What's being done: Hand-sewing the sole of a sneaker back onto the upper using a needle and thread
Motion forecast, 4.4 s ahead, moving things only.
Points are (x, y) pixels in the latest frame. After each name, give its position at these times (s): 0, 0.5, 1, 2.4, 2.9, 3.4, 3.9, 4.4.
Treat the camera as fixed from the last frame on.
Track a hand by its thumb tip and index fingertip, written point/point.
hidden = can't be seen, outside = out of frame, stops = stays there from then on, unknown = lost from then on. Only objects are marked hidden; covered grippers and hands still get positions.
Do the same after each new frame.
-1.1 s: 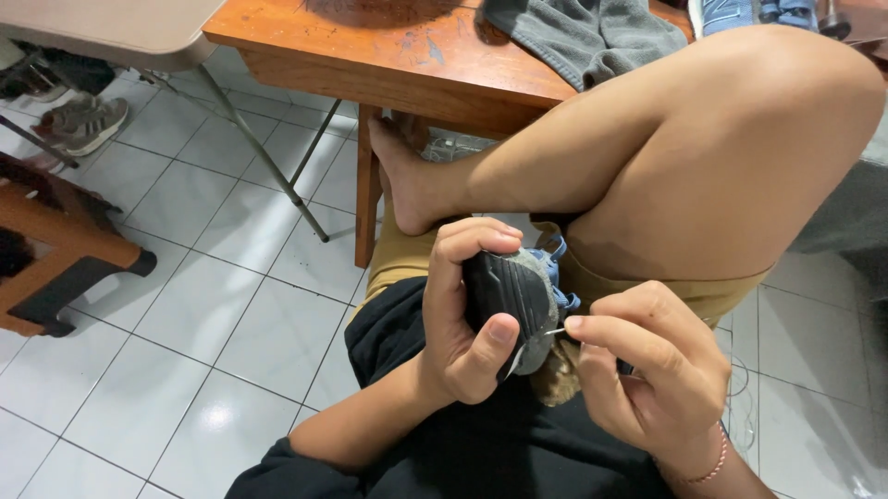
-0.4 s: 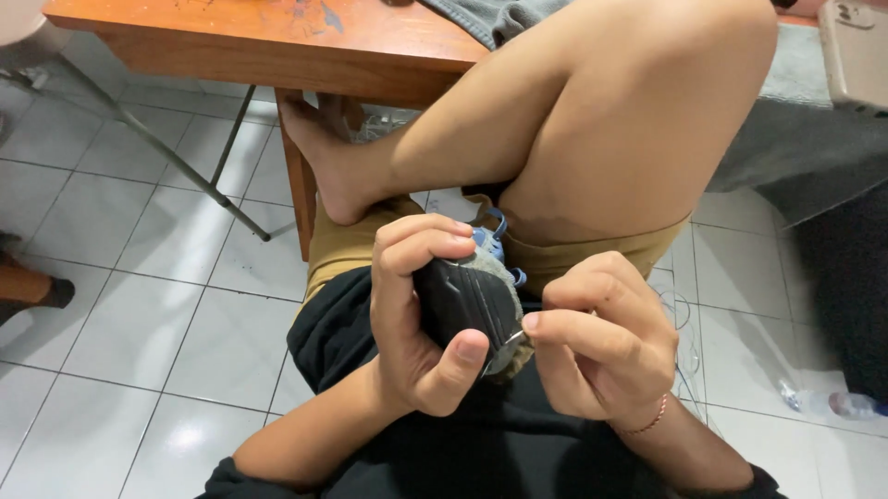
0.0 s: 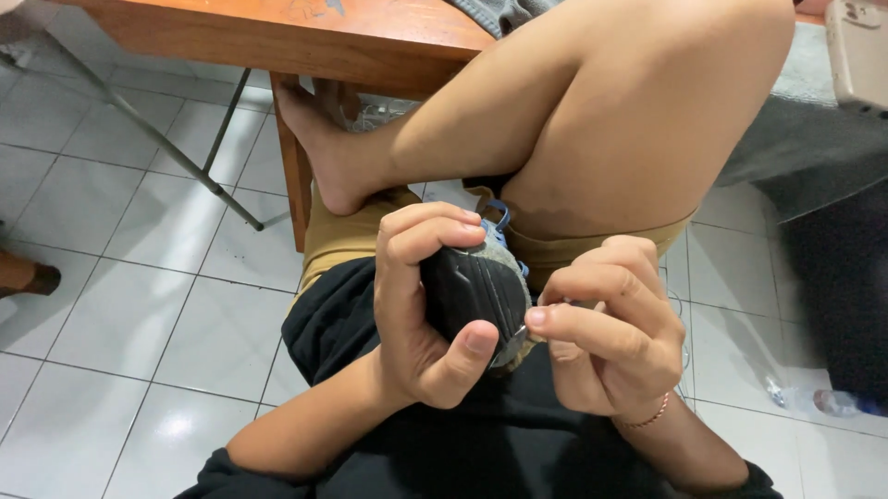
metal sewing awl needle: (519, 330) (512, 334) (511, 333) (509, 338) (514, 332) (512, 334) (514, 336) (528, 315)
left hand: (481, 326)/(471, 238) (473, 331)/(463, 240) (465, 325)/(458, 239) stops
right hand: (563, 329)/(535, 318) (546, 323)/(530, 321) (545, 321)/(533, 318) (541, 320)/(530, 325) (541, 318)/(537, 319) (538, 318)/(536, 319) (537, 320)/(537, 322) (557, 302)/(553, 311)

